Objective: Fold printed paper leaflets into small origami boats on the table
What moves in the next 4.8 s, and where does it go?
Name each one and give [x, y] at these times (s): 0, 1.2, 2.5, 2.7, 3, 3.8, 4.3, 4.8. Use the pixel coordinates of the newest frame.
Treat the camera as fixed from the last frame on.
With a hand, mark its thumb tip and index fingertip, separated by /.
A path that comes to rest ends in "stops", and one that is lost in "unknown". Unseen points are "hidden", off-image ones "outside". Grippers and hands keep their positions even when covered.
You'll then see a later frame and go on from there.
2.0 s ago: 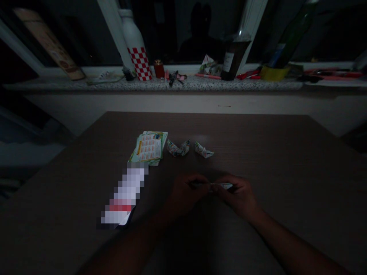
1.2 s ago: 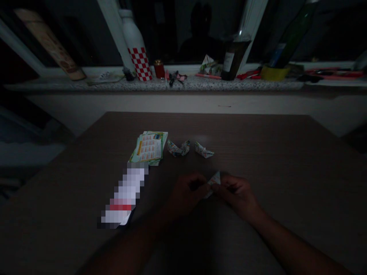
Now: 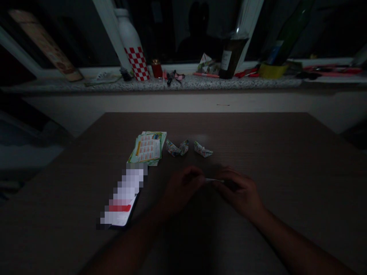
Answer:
folded paper boat: [212, 180] [213, 188] [211, 182] [213, 182] [212, 185] [207, 187] [211, 183] [213, 183]
left hand: [204, 178]/[204, 179] [206, 189]/[206, 189] [204, 180]/[204, 183] [204, 180]/[204, 184] [206, 183]/[204, 186] [208, 184]/[205, 191] [204, 181]/[205, 187] [208, 183]/[210, 188]
right hand: [215, 183]/[213, 182] [212, 190]/[211, 192] [217, 181]/[216, 184] [218, 180]/[217, 183] [213, 183]/[211, 186] [212, 184]/[203, 184] [213, 182]/[208, 183] [212, 184]/[209, 185]

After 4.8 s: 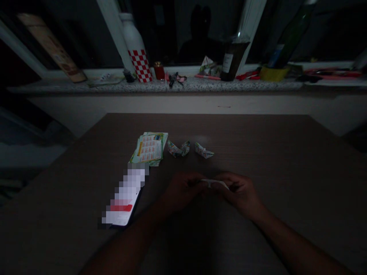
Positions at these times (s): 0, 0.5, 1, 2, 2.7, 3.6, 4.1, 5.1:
folded paper boat: [214, 183] [211, 182] [209, 179] [213, 178] [214, 181] [211, 180] [209, 178] [213, 142]
left hand: [209, 183]/[211, 189] [210, 184]/[213, 186] [203, 174]/[210, 177] [209, 184]/[211, 179] [207, 187]/[203, 183] [207, 185]/[204, 183] [211, 181]/[209, 180] [206, 175]/[205, 160]
right hand: [213, 185]/[210, 186] [213, 185]/[211, 183] [215, 178]/[208, 176] [220, 177]/[214, 169] [212, 186]/[210, 164] [212, 185]/[213, 168] [215, 182]/[210, 177] [213, 143]/[214, 151]

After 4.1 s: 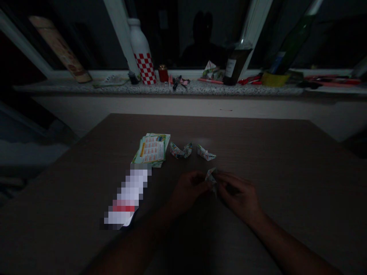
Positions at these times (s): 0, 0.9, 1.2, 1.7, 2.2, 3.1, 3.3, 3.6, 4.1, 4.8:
folded paper boat: [212, 180] [216, 145] [207, 148] [203, 152] [199, 148] stops
folded paper boat: [206, 154] [206, 154] [206, 155] [203, 157] [198, 152] stops
green and white printed leaflet: [153, 149] [153, 149] [153, 149] [153, 149] [153, 149] [154, 144] [154, 143] [197, 153] [219, 175] [216, 186]
left hand: [214, 183]/[211, 182] [208, 177]/[207, 162] [209, 178]/[205, 156] [209, 178]/[204, 156] [181, 161]/[181, 158] [162, 155]/[159, 160] [162, 151]/[159, 157] [201, 180]/[201, 181] [210, 184]/[208, 184] [210, 179]/[207, 186]
right hand: [218, 184]/[212, 179] [216, 145]/[216, 154] [207, 147]/[210, 154] [203, 154]/[205, 158] [206, 149]/[206, 156] [217, 181]/[216, 187] [217, 182]/[216, 188] [215, 186]/[215, 165] [217, 189]/[216, 169] [220, 181]/[217, 170]

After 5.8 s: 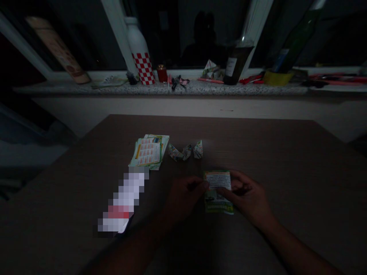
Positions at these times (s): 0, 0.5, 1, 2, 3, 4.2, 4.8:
green and white printed leaflet: [218, 192] [218, 190] [218, 190] [206, 190] [206, 190] [213, 188] [213, 183]
left hand: [208, 183]/[209, 189] [207, 182]/[209, 187] [207, 182]/[209, 187] [197, 180]/[195, 185] [197, 181]/[194, 185] [205, 184]/[202, 169] [206, 186]/[205, 178]
right hand: [218, 189]/[221, 174] [220, 188]/[222, 173] [221, 188]/[220, 173] [218, 190]/[215, 176] [219, 203]/[214, 173] [223, 187]/[220, 172] [223, 191]/[219, 187]

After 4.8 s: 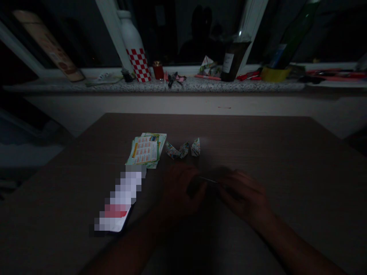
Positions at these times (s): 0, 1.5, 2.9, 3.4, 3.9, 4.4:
green and white printed leaflet: [209, 180] hidden [217, 189] [217, 195] [213, 195] [215, 191]
left hand: [203, 183]/[201, 176] [207, 187]/[207, 188] [203, 177]/[203, 180] [207, 180]/[207, 184] [209, 185]/[209, 187] [208, 185]/[205, 190]
right hand: [220, 188]/[216, 185] [220, 187]/[217, 186] [238, 182]/[225, 178] [237, 206]/[214, 173] [217, 211]/[213, 185] [218, 213]/[211, 182]

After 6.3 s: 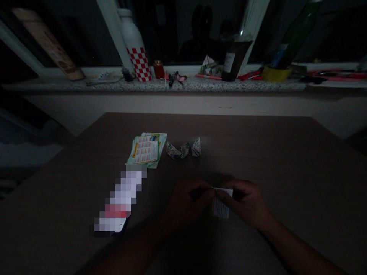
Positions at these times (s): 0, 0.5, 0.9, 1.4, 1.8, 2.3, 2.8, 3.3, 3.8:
green and white printed leaflet: [222, 202] [219, 196] [215, 194] [215, 197] [213, 195] [211, 192] [211, 191] [210, 187] [208, 185]
left hand: [213, 192]/[214, 197] [211, 190]/[213, 193] [210, 189]/[212, 193] [207, 186]/[209, 189] [204, 182]/[205, 186] [202, 181]/[204, 184] [201, 179]/[202, 183] [200, 177]/[202, 181] [198, 176]/[200, 179]
right hand: [217, 192]/[218, 197] [220, 192]/[219, 192] [220, 192]/[218, 195] [224, 187]/[224, 192] [223, 187]/[222, 192] [220, 188]/[220, 194] [219, 189]/[220, 196] [217, 191]/[219, 198] [216, 192]/[218, 199]

